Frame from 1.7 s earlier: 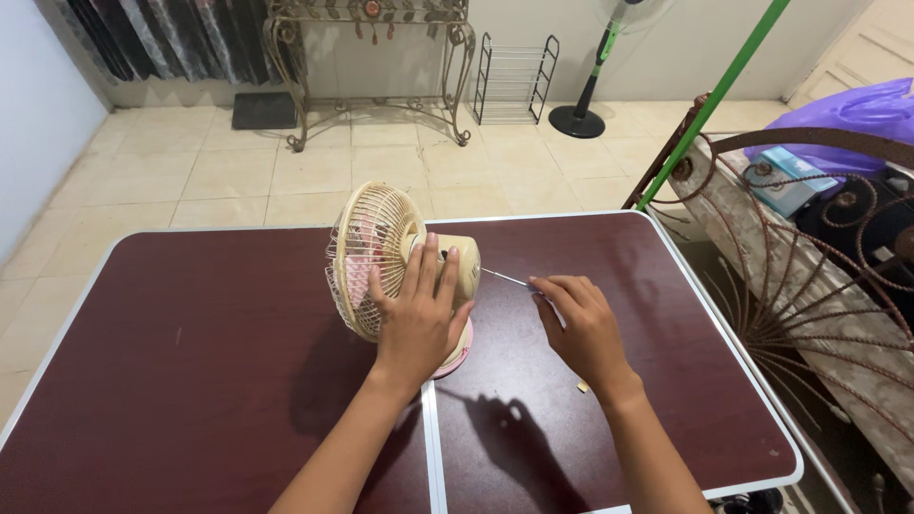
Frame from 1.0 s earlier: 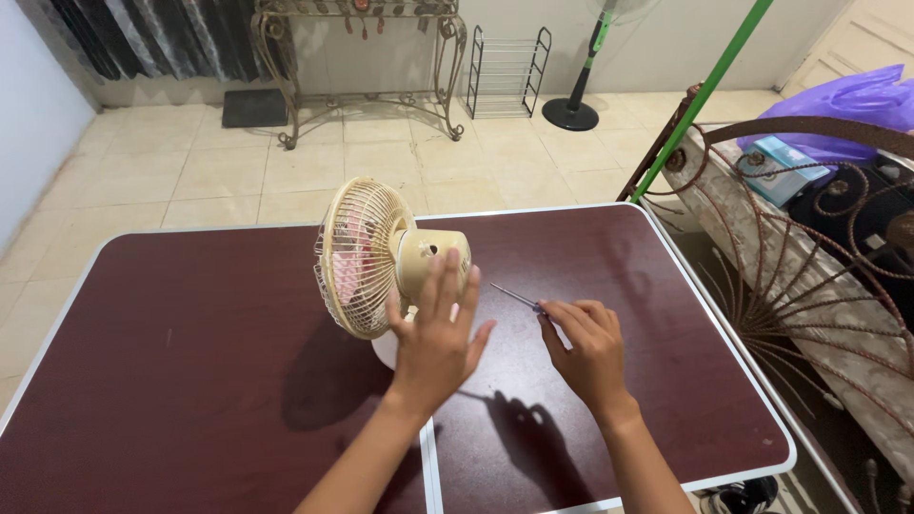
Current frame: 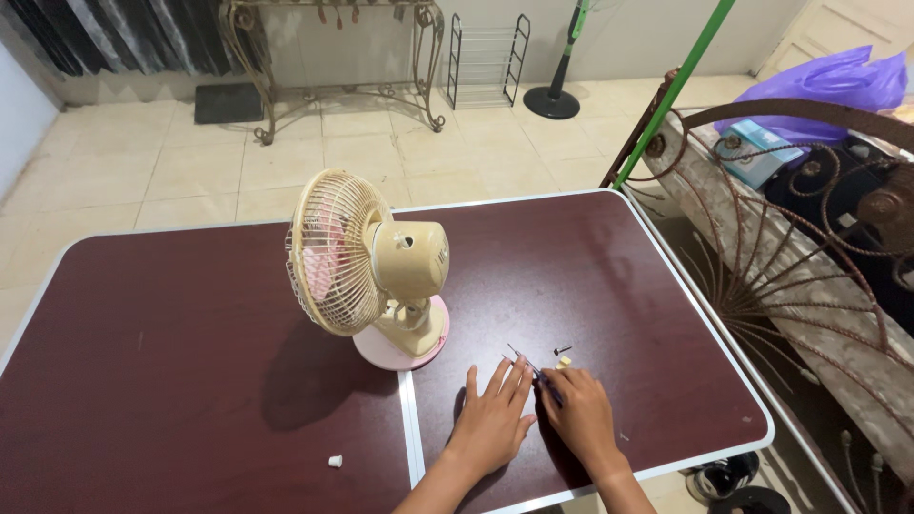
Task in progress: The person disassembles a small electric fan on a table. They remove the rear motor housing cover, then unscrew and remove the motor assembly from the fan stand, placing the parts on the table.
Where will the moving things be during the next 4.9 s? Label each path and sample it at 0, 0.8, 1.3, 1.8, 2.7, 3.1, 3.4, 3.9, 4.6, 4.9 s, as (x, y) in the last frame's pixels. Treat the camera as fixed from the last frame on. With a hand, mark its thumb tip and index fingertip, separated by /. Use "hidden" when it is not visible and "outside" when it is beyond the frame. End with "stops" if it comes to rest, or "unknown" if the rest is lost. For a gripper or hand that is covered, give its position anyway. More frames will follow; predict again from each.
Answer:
small white knob: (334, 461) (334, 461) (334, 461) (327, 471) hidden hidden hidden hidden hidden (476, 325)
left hand: (532, 418)/(527, 370) (495, 413)/(487, 364) (408, 457)/(390, 403) (327, 478)/(314, 403) (366, 432)/(374, 376) (423, 397)/(435, 347) (469, 369)/(478, 325) (514, 362)/(515, 318) (523, 359)/(522, 306) (500, 349)/(497, 293)
right hand: (543, 388)/(545, 371) (514, 383)/(515, 357) (414, 428)/(406, 402) (332, 481)/(316, 459) (380, 424)/(375, 411) (447, 382)/(441, 362) (500, 351)/(497, 335) (535, 354)/(534, 344) (525, 344)/(527, 322) (506, 325)/(509, 299)

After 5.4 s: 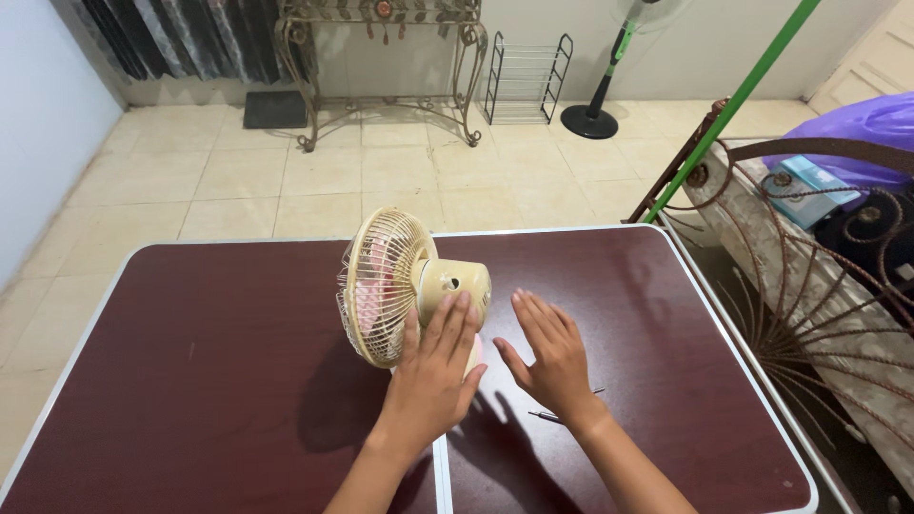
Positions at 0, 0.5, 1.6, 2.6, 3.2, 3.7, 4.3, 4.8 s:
cream motor housing cover: (457, 290) (454, 294) (458, 296) (517, 290) (557, 313) (584, 335) (631, 349) (633, 350)
left hand: (483, 368)/(471, 308) (447, 362)/(427, 289) (405, 343)/(418, 291) (459, 357)/(444, 299) (540, 379)/(539, 325) (554, 375)/(550, 331) (599, 386)/(597, 344) (609, 391)/(608, 345)
right hand: (497, 341)/(517, 296) (451, 339)/(475, 264) (453, 332)/(470, 263) (518, 321)/(547, 257) (555, 339)/(572, 286) (584, 356)/(589, 307) (625, 362)/(640, 319) (626, 364)/(641, 321)

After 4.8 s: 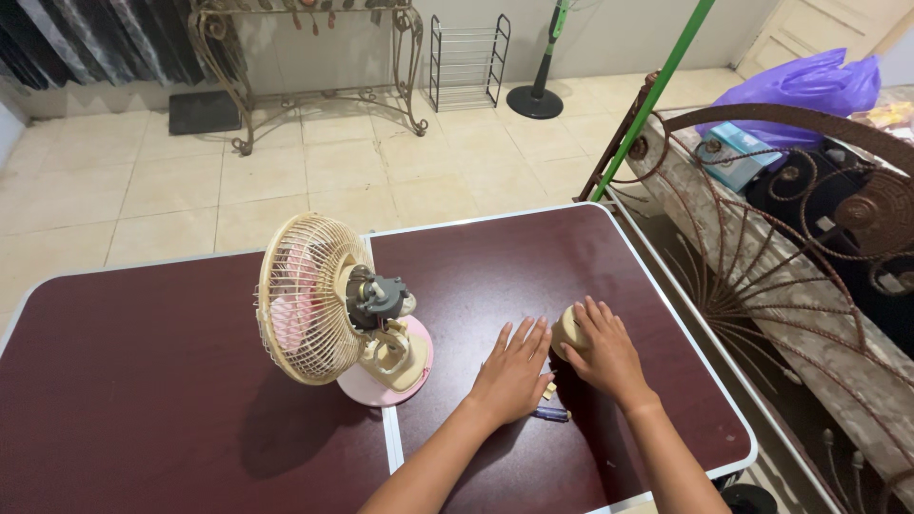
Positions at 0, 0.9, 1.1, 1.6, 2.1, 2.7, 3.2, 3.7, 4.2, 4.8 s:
blue-handled screwdriver: (546, 413) (546, 413) (546, 413) (509, 412) (492, 367) (505, 346) (455, 322) (367, 309) (394, 318) (395, 310)
left hand: (550, 377)/(546, 331) (495, 377)/(489, 323) (483, 388)/(477, 336) (486, 392)/(482, 338) (462, 369)/(456, 303) (408, 345)/(393, 276) (369, 356)/(351, 265) (354, 348)/(330, 247) (359, 342)/(341, 253) (360, 338)/(343, 263)
right hand: (567, 347)/(579, 303) (511, 374)/(511, 339) (501, 398)/(495, 367) (517, 416)/(512, 401) (501, 373)/(494, 361) (507, 349)/(507, 339) (454, 326)/(448, 296) (376, 332)/(370, 275) (384, 329)/(387, 294) (400, 332)/(389, 296)

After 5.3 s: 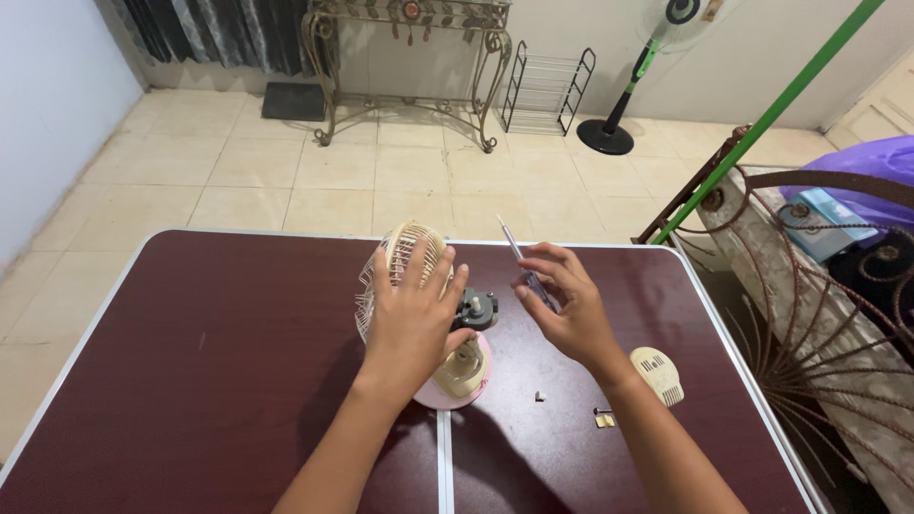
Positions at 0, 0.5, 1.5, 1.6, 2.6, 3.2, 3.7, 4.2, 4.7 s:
blue-handled screwdriver: (528, 271) (538, 261) (499, 251) (494, 252) (490, 252) stops
right hand: (520, 291)/(519, 265) (545, 255)/(554, 247) (490, 249)/(515, 206) (484, 252)/(508, 207) (484, 239)/(497, 211) (485, 238)/(496, 212) (481, 238)/(490, 215) (480, 236)/(486, 211) (481, 234)/(487, 205)

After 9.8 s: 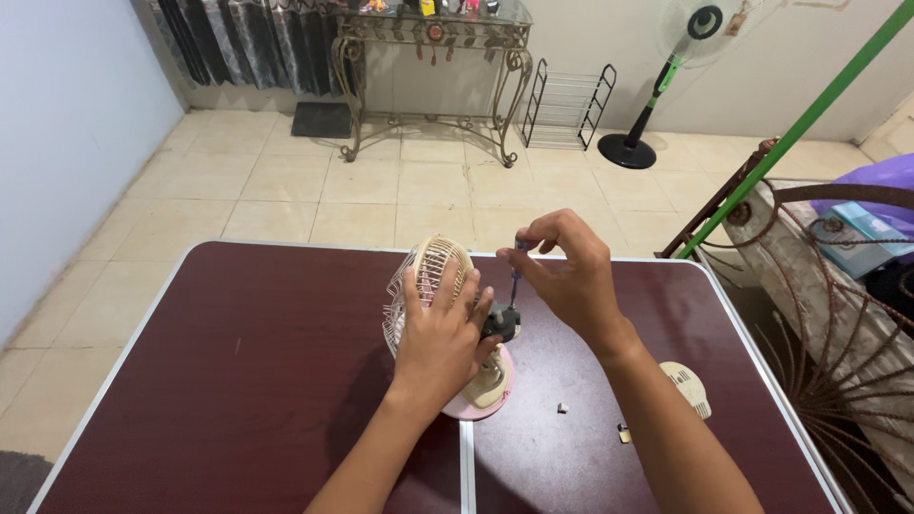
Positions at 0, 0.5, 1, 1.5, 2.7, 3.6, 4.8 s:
blue-handled screwdriver: (516, 271) (514, 271) (522, 270) (532, 270) (591, 347) (596, 417) (592, 424)
left hand: (498, 342)/(487, 290) (497, 343)/(489, 293) (499, 339)/(491, 293) (498, 338)/(489, 290) (571, 416)/(574, 360) (564, 440)/(566, 388) (546, 382)/(540, 319)
right hand: (504, 251)/(525, 235) (506, 255)/(519, 228) (528, 255)/(528, 218) (543, 255)/(545, 222) (597, 377)/(610, 366) (602, 440)/(612, 442) (568, 333)/(572, 311)

